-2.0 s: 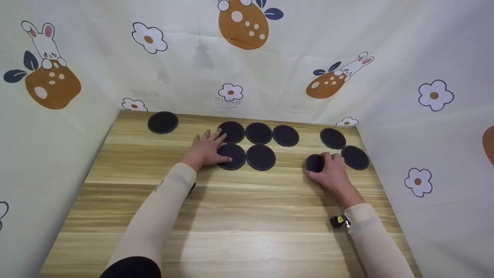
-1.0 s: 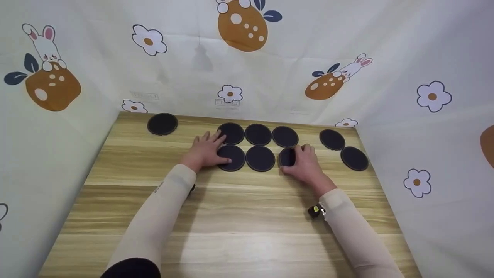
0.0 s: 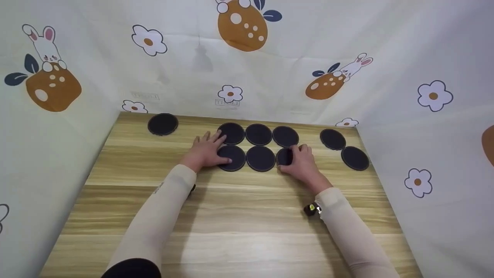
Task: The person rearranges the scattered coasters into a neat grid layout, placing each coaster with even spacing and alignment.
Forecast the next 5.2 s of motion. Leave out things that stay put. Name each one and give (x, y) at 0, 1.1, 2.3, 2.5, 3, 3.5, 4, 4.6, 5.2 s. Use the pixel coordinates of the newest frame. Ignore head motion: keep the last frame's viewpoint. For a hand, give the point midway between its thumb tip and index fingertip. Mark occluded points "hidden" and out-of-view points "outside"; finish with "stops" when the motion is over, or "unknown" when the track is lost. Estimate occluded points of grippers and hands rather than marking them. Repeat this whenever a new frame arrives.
round black coaster: (355, 158) (355, 158) (355, 158) (355, 158) (354, 158) (354, 158) (354, 158) (352, 159) (335, 163)
right hand: (281, 160) (281, 160) (316, 157) (331, 154) (349, 156) (346, 156) (346, 156) (345, 159) (328, 164)

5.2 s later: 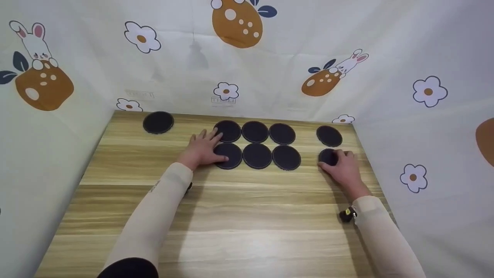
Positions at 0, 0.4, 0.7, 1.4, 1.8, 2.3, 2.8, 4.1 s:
round black coaster: (331, 160) (319, 166) (312, 171) (298, 181) (293, 183) stops
right hand: (324, 160) (312, 168) (305, 174) (290, 184) (284, 186) stops

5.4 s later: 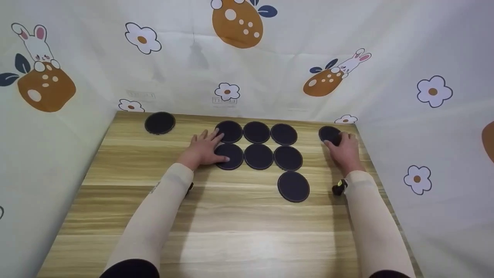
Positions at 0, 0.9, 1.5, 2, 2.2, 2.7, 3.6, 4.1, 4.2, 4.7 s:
round black coaster: (331, 136) (331, 136) (330, 136) (330, 137) (330, 137) (323, 136) (292, 153) (275, 168) (272, 171) (261, 183)
right hand: (330, 140) (326, 136) (325, 138) (325, 138) (324, 138) (319, 138) (286, 157) (269, 171) (266, 175) (255, 187)

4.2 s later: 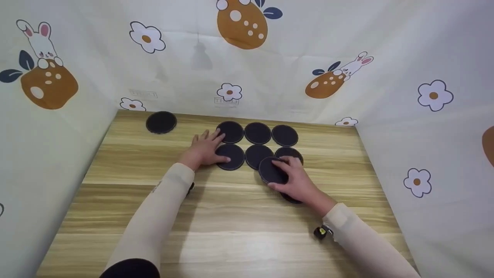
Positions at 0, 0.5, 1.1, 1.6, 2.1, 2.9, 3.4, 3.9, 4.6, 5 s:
round black coaster: (274, 171) (262, 183) stops
right hand: (267, 176) (256, 188) (254, 191) (254, 191) (255, 191) (255, 192) (259, 190) (264, 186) (284, 176) (287, 177)

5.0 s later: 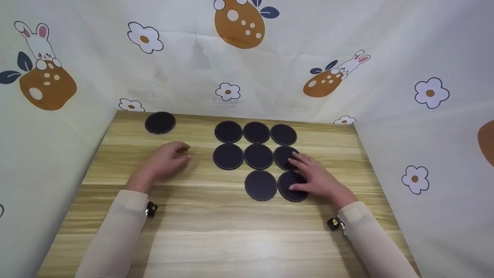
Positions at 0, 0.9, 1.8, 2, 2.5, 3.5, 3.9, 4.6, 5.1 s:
round black coaster: (161, 123) (161, 123) (161, 122) (162, 122) (163, 122) (176, 129) (185, 135) (202, 154) (212, 165)
left hand: (186, 154) (171, 144) (158, 123) (161, 123) (163, 126) (176, 134) (184, 140) (201, 159) (211, 171)

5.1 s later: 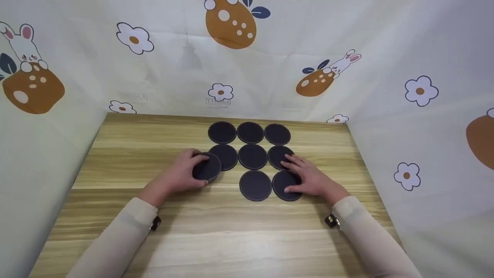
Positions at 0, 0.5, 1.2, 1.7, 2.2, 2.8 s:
round black coaster: (205, 167) (215, 179) (220, 187) stops
left hand: (205, 172) (214, 185) (220, 193) stops

